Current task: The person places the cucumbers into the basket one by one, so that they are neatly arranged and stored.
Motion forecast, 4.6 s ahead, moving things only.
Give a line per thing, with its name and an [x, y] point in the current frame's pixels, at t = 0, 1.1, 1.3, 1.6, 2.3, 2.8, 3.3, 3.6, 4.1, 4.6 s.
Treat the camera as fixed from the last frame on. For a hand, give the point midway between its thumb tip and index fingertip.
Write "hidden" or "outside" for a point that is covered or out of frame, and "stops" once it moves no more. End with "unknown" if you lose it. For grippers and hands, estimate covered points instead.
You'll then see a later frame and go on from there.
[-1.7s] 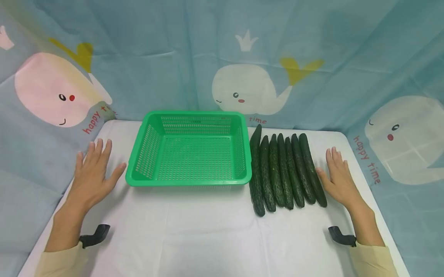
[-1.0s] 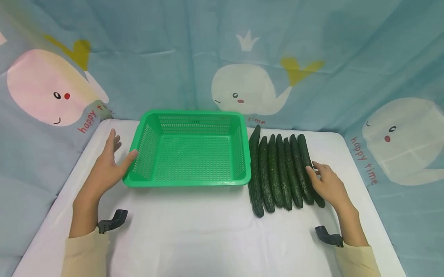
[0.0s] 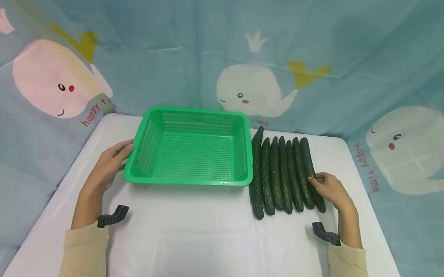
dark green cucumber: [311, 175] [312, 174] [312, 175] [315, 174] [310, 161] [288, 149] [249, 142] [227, 140] [204, 148] [194, 164]
right hand: [312, 179] [312, 177] [312, 176] [315, 176] [310, 167] [290, 161] [258, 156] [240, 152] [218, 153] [203, 161]

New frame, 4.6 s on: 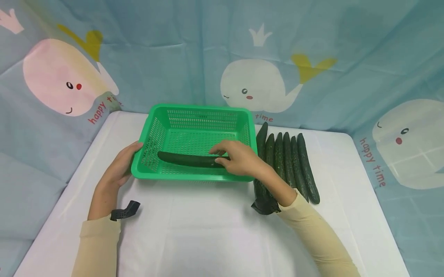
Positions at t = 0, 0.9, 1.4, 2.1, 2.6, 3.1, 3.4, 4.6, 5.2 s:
dark green cucumber: [198, 161] [199, 171] stops
right hand: [208, 157] [229, 151] [259, 146] [291, 150] [310, 152] [314, 156] [314, 158] [304, 163] [304, 167]

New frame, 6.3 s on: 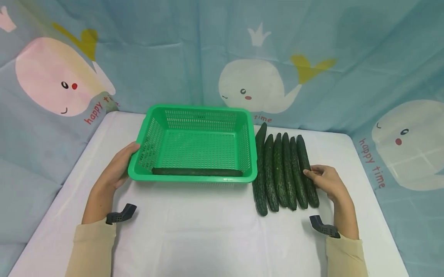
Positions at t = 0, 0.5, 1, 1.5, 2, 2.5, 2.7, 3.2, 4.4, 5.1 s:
dark green cucumber: [306, 171] [310, 164] [309, 158] [307, 153] [301, 143] [279, 135] [267, 131] [233, 126] [193, 149] [197, 161]
right hand: [306, 169] [310, 165] [308, 160] [307, 157] [299, 154] [279, 150] [268, 148] [239, 142] [199, 152] [194, 156]

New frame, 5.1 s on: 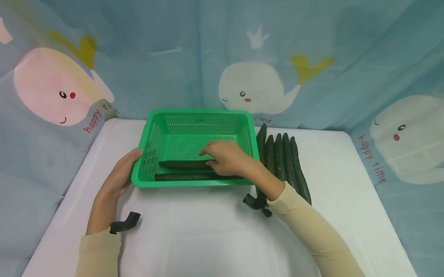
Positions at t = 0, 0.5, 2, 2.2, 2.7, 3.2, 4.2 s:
dark green cucumber: [199, 165] [202, 145] stops
right hand: [196, 159] [198, 155] [267, 151] [273, 152] [294, 153] [294, 161] [299, 162]

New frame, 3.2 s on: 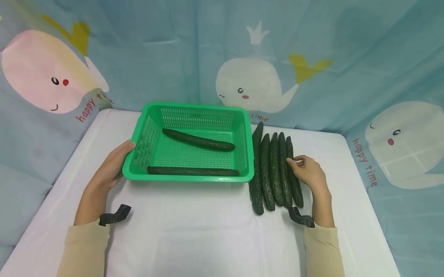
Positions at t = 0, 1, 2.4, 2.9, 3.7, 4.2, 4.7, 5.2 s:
dark green cucumber: [293, 172] [296, 172] [299, 171] [300, 164] [290, 147] [268, 138] [236, 137] [206, 138]
right hand: [289, 161] [294, 162] [297, 166] [298, 161] [287, 147] [268, 142] [239, 143] [212, 144]

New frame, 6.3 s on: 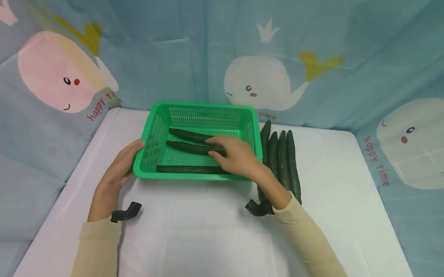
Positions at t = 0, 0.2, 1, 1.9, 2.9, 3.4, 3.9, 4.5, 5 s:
right hand: [203, 149] [216, 144] [247, 147] [272, 152] [286, 154] [288, 156] [290, 157] [291, 160] [291, 166]

